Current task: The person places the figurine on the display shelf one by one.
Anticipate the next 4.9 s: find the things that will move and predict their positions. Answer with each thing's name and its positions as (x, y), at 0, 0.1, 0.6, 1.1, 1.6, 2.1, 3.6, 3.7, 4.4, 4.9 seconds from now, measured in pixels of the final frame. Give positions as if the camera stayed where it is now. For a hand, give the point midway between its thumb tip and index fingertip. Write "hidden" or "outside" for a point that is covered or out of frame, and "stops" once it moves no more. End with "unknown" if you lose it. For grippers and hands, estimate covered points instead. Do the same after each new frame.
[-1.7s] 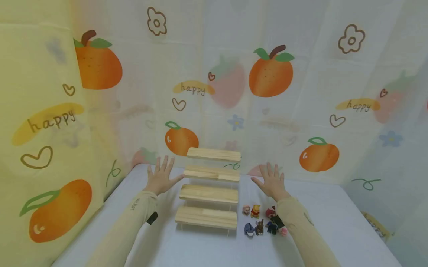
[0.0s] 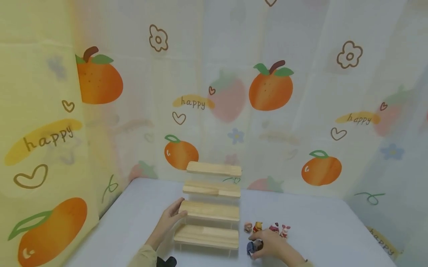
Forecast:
blue donkey figurine: (252, 248) (252, 248) (251, 248) (251, 241) (252, 213) (238, 182) (199, 164) stops
right hand: (246, 248) (247, 248) (246, 248) (245, 240) (248, 212) (235, 183) (195, 160) (194, 160) (205, 160) (226, 170)

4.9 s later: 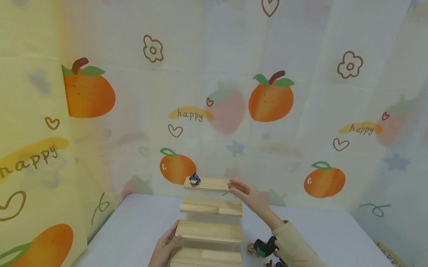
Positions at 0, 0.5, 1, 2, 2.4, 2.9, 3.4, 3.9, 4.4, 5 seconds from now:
brown kangaroo figurine: (269, 264) (269, 264) (269, 264) (267, 264) (262, 260) (262, 245) (260, 232) (255, 213) (234, 185) (213, 178)
right hand: (227, 185) (253, 203) (262, 241) (263, 265) (259, 256) (258, 237) (256, 224) (252, 207) (230, 180) (208, 172)

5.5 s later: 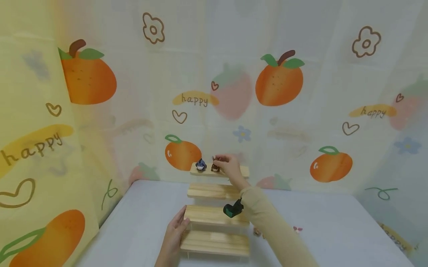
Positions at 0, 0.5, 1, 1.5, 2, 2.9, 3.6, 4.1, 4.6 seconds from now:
toy person in blue top and black cap: (289, 247) (289, 247) (289, 247) (289, 247) (287, 244) (272, 200) (253, 175) (246, 167) (239, 166)
right hand: (211, 158) (236, 151) (280, 176) (288, 222) (280, 238) (268, 197) (250, 170) (242, 163) (235, 162)

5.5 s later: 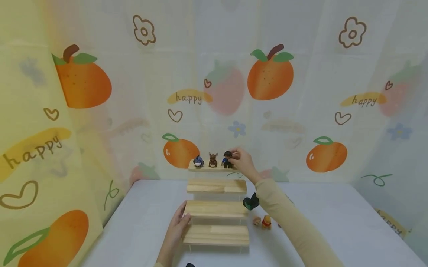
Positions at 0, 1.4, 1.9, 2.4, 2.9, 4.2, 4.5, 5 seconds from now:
tiny pink figurine: (297, 242) (297, 242) (297, 242) (297, 240) (284, 215) (252, 171) (246, 166) (242, 163)
right hand: (225, 156) (285, 194) (293, 225) (291, 239) (277, 211) (248, 170) (245, 164) (240, 163)

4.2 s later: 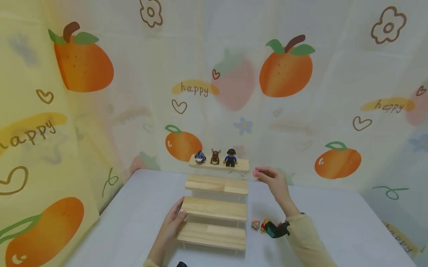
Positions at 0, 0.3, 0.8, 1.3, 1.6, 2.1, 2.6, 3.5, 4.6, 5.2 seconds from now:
tiny pink figurine: (256, 173) (250, 166) (246, 162) stops
small beige figurine: (255, 225) (255, 225) (255, 225) (255, 225) (255, 225) (255, 225) (255, 225) (255, 222) (239, 184) (209, 183)
right hand: (252, 171) (249, 164) (244, 162) (242, 162) (241, 161) (241, 163) (248, 170) (249, 222) (234, 183) (205, 182)

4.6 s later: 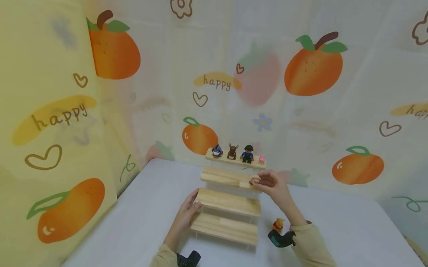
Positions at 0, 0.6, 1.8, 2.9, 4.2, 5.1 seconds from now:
small beige figurine: (255, 181) (225, 177) (215, 173) stops
right hand: (251, 179) (221, 177) (211, 172) (252, 181) (278, 217) (274, 224)

